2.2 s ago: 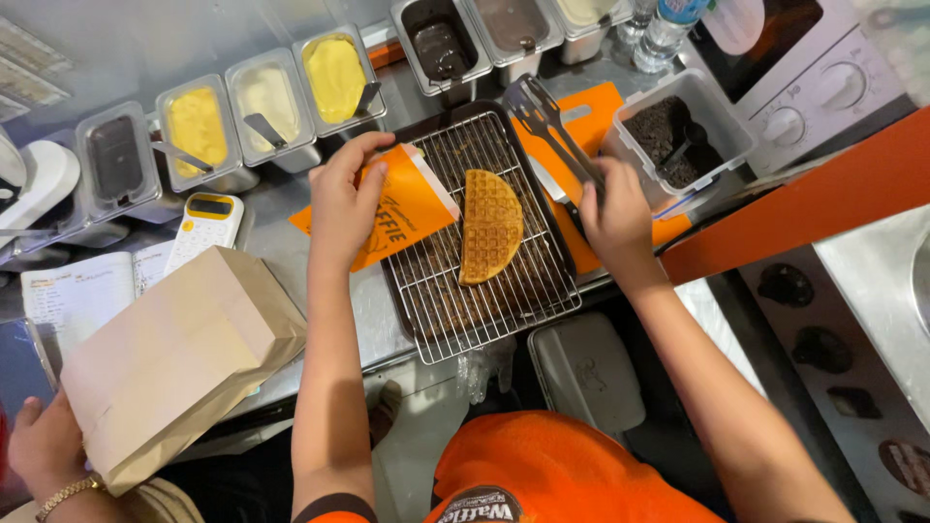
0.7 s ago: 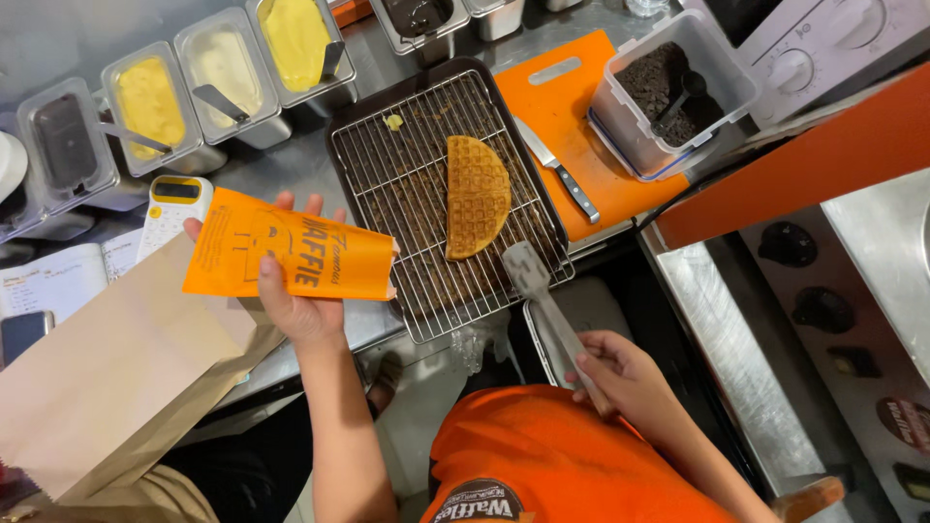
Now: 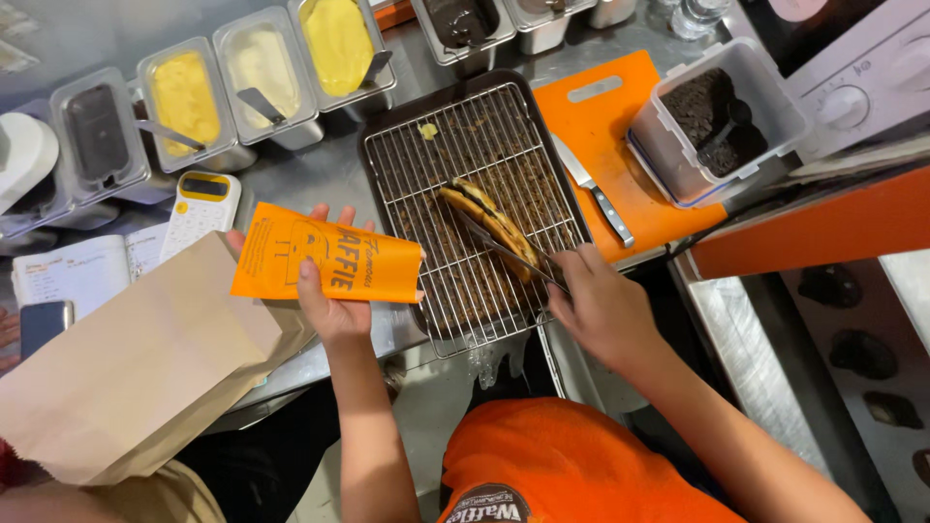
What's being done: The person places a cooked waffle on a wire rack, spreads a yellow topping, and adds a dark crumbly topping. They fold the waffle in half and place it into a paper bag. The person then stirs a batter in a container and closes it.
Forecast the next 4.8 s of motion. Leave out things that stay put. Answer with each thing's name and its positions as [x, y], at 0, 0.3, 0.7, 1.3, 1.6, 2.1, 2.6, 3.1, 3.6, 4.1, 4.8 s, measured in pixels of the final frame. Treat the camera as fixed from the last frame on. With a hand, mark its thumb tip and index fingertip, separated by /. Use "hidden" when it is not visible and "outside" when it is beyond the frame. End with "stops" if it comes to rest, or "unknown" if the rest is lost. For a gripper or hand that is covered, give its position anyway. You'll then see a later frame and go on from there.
orange paper waffle sleeve: [328, 257] [252, 224] [251, 155] [312, 140] [384, 180] [393, 185] [396, 184] [387, 196] [392, 173] [395, 187] [412, 232]
folded waffle: [493, 228] [475, 228] [471, 262] [528, 237] [539, 250] [515, 249] [495, 255] [500, 251] [495, 262] [497, 254] [472, 247]
metal slotted tongs: [509, 250] [491, 238] [485, 259] [545, 239] [555, 250] [537, 253] [515, 258] [522, 256] [509, 268] [509, 252] [487, 220]
left hand: [306, 263]/[237, 234] [243, 234]/[171, 210] [218, 211]/[192, 137] [282, 153]/[249, 124] [374, 203]/[337, 182] [441, 226]/[427, 220] [423, 218]/[417, 224] [423, 226]/[419, 235] [445, 229]/[439, 231] [452, 239]/[446, 238] [374, 226]/[368, 212]
right hand: [553, 290]/[560, 263] [549, 273]/[544, 255] [563, 299]/[549, 289] [606, 286]/[596, 272] [612, 295]/[600, 285] [586, 291]/[576, 280] [564, 294]/[557, 279] [573, 294]/[566, 279] [552, 299]/[548, 281] [549, 278]/[539, 271] [508, 219]/[503, 226]

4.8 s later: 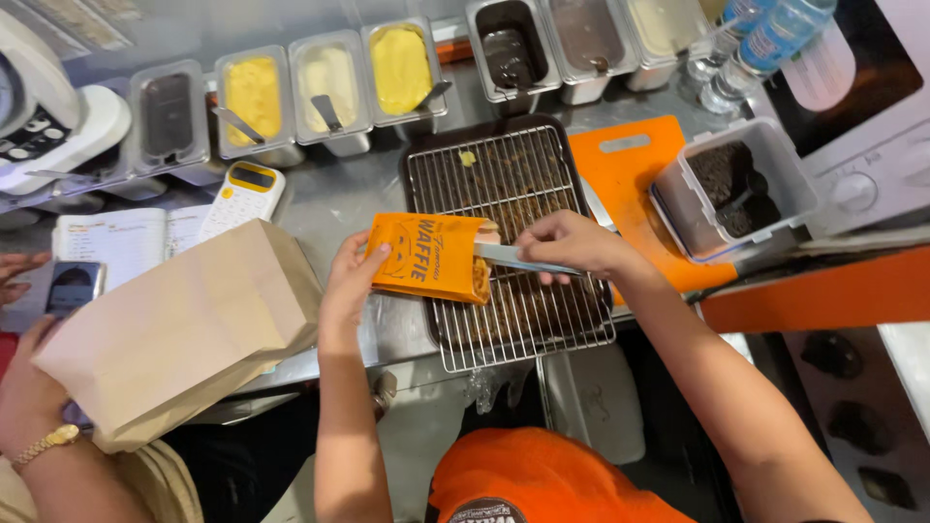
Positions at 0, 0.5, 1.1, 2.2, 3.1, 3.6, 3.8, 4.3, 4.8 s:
orange paper waffle sleeve: [430, 257] [470, 277] [470, 277] hidden hidden hidden hidden hidden hidden
metal slotted tongs: [511, 257] [566, 230] [659, 311] stops
clear square tub of dark crumbs: [734, 190] [734, 190] [734, 190] [734, 190] [734, 190] [734, 190] [734, 190] [905, 373] [863, 422]
clear topping pan lid: hidden [449, 23] [449, 23] [428, 147] [423, 136] [459, 203] stops
left hand: [386, 243]/[379, 228] [431, 200]/[424, 192] [404, 19]/[408, 10] [403, 212]/[406, 203] [398, 213]/[403, 202] [518, 264]/[495, 273] [682, 267]/[657, 235] [751, 269]/[730, 253] [680, 338]/[678, 306]
right hand: [523, 255]/[517, 260] [594, 269]/[601, 240] [566, 169]/[567, 137] [459, 175]/[454, 161] [457, 182]/[461, 176] [599, 325]/[602, 301] [741, 369]/[741, 355] [710, 392]/[728, 370] [746, 323]/[749, 307]

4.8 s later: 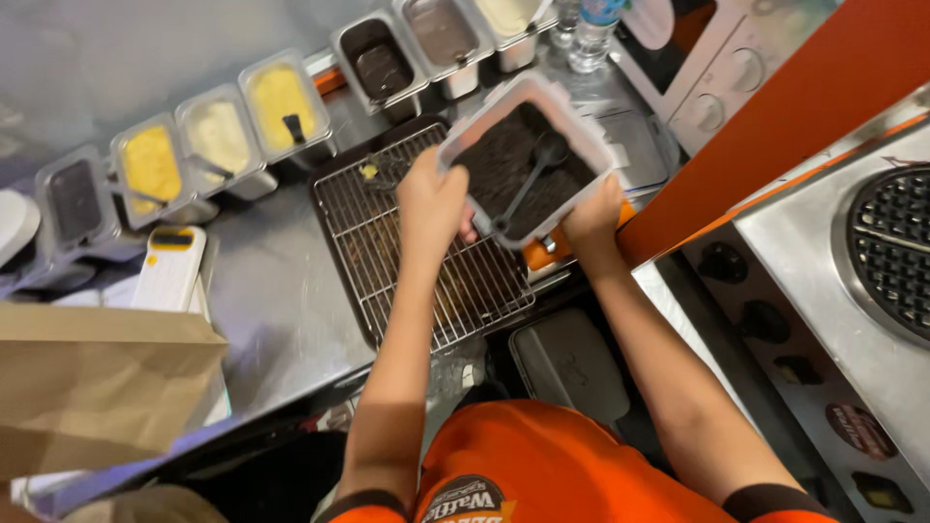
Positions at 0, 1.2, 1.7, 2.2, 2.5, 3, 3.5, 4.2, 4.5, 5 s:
clear square tub of dark crumbs: [523, 161] [411, 239] [405, 215] [416, 237] [478, 200] outside outside outside outside hidden
square clear lid with label: [634, 148] [466, 161] [407, 205] [415, 229] [474, 193] outside outside outside hidden hidden
black-handled knife: [548, 244] [548, 244] [548, 244] [548, 244] [548, 244] [548, 244] [548, 244] [548, 244] [548, 244] [509, 227]
left hand: [457, 175]/[460, 155] [359, 179]/[399, 191] [353, 223]/[340, 210] [352, 253]/[363, 232] [427, 223]/[402, 184] outside outside outside outside [532, 267]/[537, 253]
right hand: [575, 186]/[574, 171] [536, 187]/[531, 181] [465, 232]/[487, 242] [480, 172]/[450, 168] [574, 146]/[536, 135] [663, 145]/[701, 79] [625, 134]/[621, 112] [634, 128]/[628, 101] [652, 154]/[644, 130] [629, 413]/[620, 390]

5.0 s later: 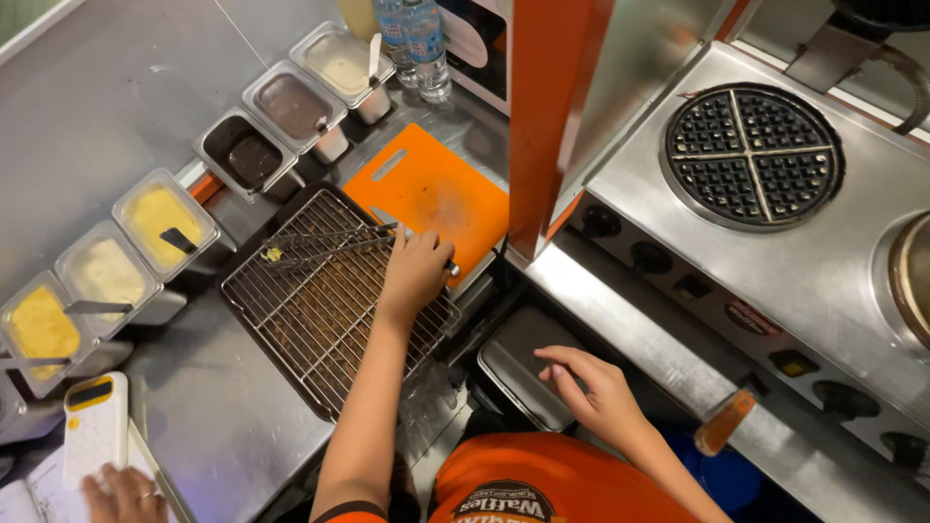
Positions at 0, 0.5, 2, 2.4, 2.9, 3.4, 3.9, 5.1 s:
black-handled knife: [411, 240] [415, 265] [415, 265] [415, 265] [415, 265] hidden hidden hidden
left hand: [446, 269]/[446, 255] [399, 199]/[384, 190] [475, 295]/[470, 285] [475, 309]/[476, 294] [395, 195]/[386, 209] [475, 279]/[463, 278] [448, 196]/[433, 178] outside
right hand: [556, 371]/[543, 353] [574, 390]/[559, 376] [548, 381]/[532, 372] [546, 387]/[531, 381] [544, 387]/[529, 381] [542, 382]/[527, 376] [566, 393]/[555, 384] outside

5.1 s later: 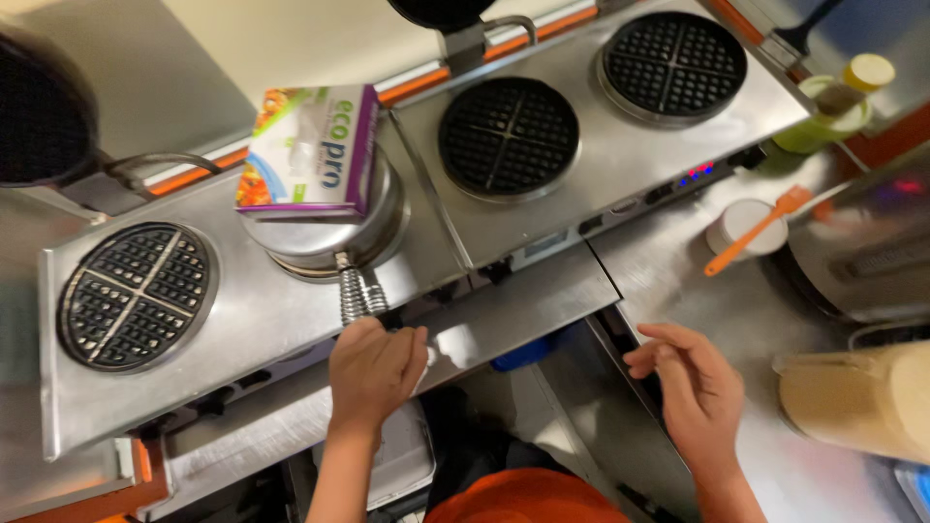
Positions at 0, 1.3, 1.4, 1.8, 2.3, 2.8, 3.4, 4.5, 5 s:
orange silicone brush: [757, 231] [757, 231] [757, 231] [757, 231] [848, 254] [834, 229] [802, 245] stops
small white jar: [748, 231] [748, 231] [748, 231] [748, 231] [812, 267] [794, 239] [781, 246] stops
clear batter pitcher: [860, 400] [860, 400] [860, 400] [860, 400] [860, 400] [860, 400] outside [878, 414] [878, 414]
round clear pitcher lid: [915, 400] [915, 400] [915, 400] [915, 400] [915, 400] [915, 400] [915, 400] outside [833, 329]
left hand: [423, 327]/[411, 349] [426, 316]/[423, 332] [427, 326]/[419, 345] [570, 369]/[578, 359] [844, 299]/[865, 274] [862, 264]/[879, 250] outside outside outside
right hand: [666, 350]/[646, 330] [551, 253]/[538, 240] [558, 253]/[546, 235] [659, 300]/[668, 313] [822, 401]/[814, 381] [875, 420]/[860, 400] outside outside outside

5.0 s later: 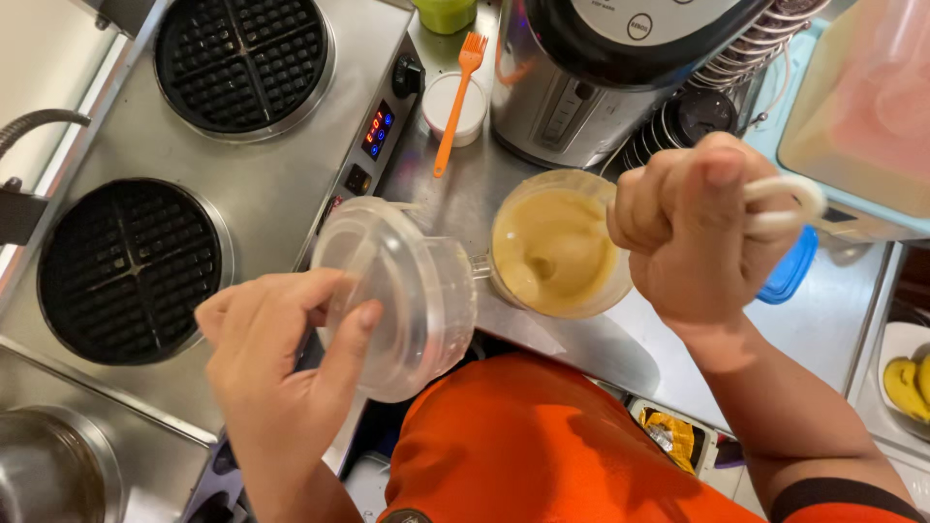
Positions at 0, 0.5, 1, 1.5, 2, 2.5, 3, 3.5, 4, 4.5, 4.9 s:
round clear pitcher lid: [394, 299] [393, 294] [399, 279] [403, 269] stops
long white plastic ladle: [690, 218] [615, 255] [602, 257] [601, 266] [608, 287] [587, 273] [629, 264] [572, 265] [624, 246] [569, 248] [571, 244]
left hand: [378, 308]/[343, 292] [369, 302]/[340, 284] [382, 283]/[358, 267] [384, 271]/[360, 258] [385, 273]/[362, 257] [386, 275]/[361, 259] [383, 275]/[361, 260] [388, 274]/[366, 259] [386, 272]/[364, 260] stops
right hand: [714, 170]/[689, 225] [586, 217]/[586, 226] [561, 228]/[564, 264] [558, 262]/[561, 279] [570, 280]/[581, 300] [546, 263]/[561, 298] [586, 259]/[576, 281] [544, 256]/[557, 274] [590, 249]/[575, 278] [531, 248]/[565, 270] [542, 236]/[566, 261]

